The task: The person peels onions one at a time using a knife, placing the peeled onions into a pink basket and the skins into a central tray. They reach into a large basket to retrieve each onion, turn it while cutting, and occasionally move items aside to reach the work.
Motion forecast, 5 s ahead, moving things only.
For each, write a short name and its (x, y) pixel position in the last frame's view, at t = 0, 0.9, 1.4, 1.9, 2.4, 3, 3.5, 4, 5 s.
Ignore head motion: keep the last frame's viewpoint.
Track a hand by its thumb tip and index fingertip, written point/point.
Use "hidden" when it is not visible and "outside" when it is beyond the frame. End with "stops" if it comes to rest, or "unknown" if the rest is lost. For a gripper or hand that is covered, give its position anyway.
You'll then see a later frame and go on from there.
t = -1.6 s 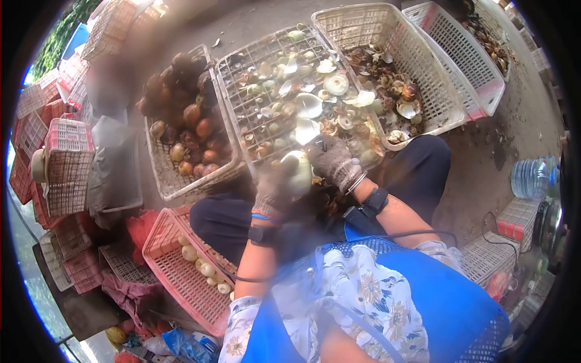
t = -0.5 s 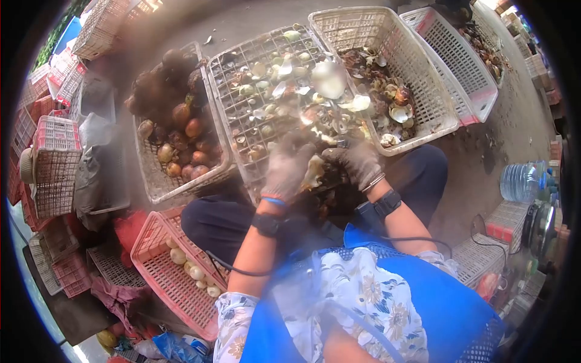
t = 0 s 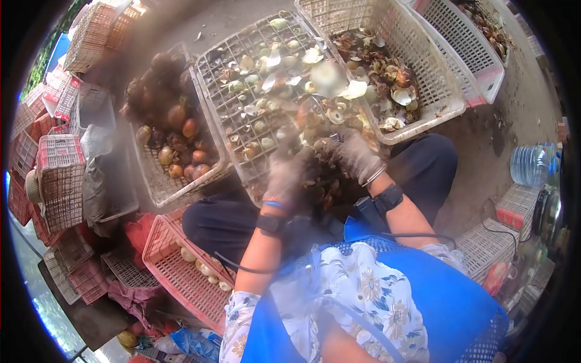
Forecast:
curved knife: (330, 138) (330, 136) (336, 139) (378, 115) (153, 258) (404, 86) (423, 91) hidden hidden
pale peeled onion: (306, 156) (312, 143) (315, 142) (365, 152) (156, 258) hidden hidden hidden hidden
outer onion peel: hidden hidden hidden (311, 150) (300, 149) (345, 100) hidden hidden hidden
left hand: (312, 149)/(303, 137) (314, 148)/(309, 134) (315, 145)/(308, 135) (301, 159)/(302, 147) (285, 168)/(268, 156) (336, 103)/(326, 98) (354, 65)/(336, 61) (233, 79)/(227, 76) (142, 212)/(143, 209)
right hand: (317, 144)/(317, 135) (321, 143)/(325, 138) (331, 147)/(333, 143) (375, 162)/(374, 151) (169, 273)/(173, 250) (384, 111)/(387, 108) (412, 98)/(413, 85) (368, 100)/(372, 92) (306, 126)/(311, 112)

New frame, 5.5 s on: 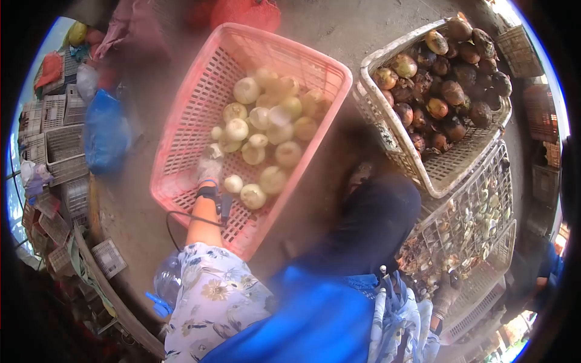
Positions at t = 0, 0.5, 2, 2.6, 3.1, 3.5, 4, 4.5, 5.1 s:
curved knife: hidden hidden hidden outside (456, 336) (473, 286) (468, 275) (489, 292) (455, 336)
large golden-brown onion: (453, 93) (453, 93) (453, 93) (453, 93) (453, 93) (453, 93) (457, 95) (504, 207) (476, 302)
left hand: (218, 158)/(215, 153) (230, 146)/(227, 145) (304, 121)/(304, 111) (498, 313)/(507, 310) (485, 181)/(477, 169) (460, 116)/(467, 86) (472, 99)/(465, 90) (513, 253)/(513, 204) (469, 339)/(490, 299)
right hand: (447, 273)/(452, 272) (442, 278)/(448, 276) (437, 299)/(443, 296) outside (447, 322)/(457, 318) (452, 286)/(475, 280) (453, 281)/(465, 276) (472, 307)/(481, 294) (439, 344)/(454, 338)

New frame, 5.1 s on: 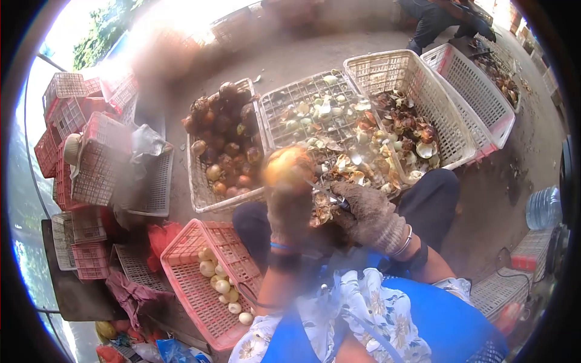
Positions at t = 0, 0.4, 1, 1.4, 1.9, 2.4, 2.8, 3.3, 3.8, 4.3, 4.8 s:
curved knife: (325, 192) (328, 202) (342, 194) (351, 153) (380, 123) (360, 154) (332, 197) (333, 202) (342, 187) (367, 144) (348, 183)
large golden-brown onion: (289, 171) (280, 176) (308, 194) (324, 197) (314, 202) (330, 181) (326, 188) (324, 195) (332, 199) (330, 178) (309, 175)
left hand: (298, 184)/(284, 154) (308, 197)/(274, 169) (329, 204)/(314, 178) (336, 207)/(330, 181) (329, 207)/(321, 182) (335, 198)/(321, 168) (349, 214)/(338, 183) (348, 215)/(326, 179) (345, 220)/(347, 189) (347, 200)/(322, 160) (326, 196)/(310, 174)
right hand: (337, 212)/(334, 190) (336, 216)/(333, 200) (352, 232)/(346, 230) (338, 194)/(341, 176) (368, 154)/(379, 134) (354, 193)/(352, 176) (364, 205)/(355, 188) (359, 197)/(352, 186) (373, 183)/(368, 174) (352, 182)/(346, 177) (347, 204)/(347, 189)

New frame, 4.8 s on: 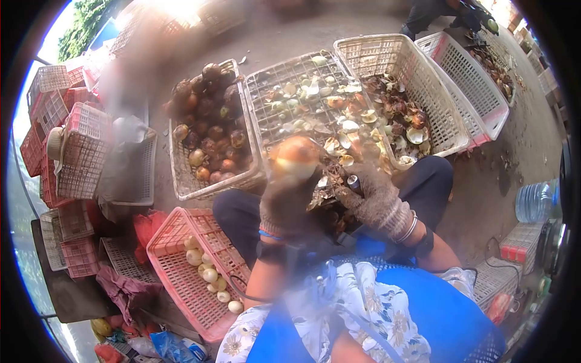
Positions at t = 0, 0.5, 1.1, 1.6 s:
curved knife: (339, 169) (317, 180) (317, 178) (310, 178)
large golden-brown onion: (296, 159) (292, 169) (301, 171) (283, 159)
left hand: (314, 182)/(297, 158) (315, 194)/(289, 153) (305, 179)/(299, 156) (296, 155)/(299, 154)
right hand: (338, 191)/(338, 175) (333, 205)/(331, 189) (327, 202)/(322, 190) (341, 191)/(342, 172)

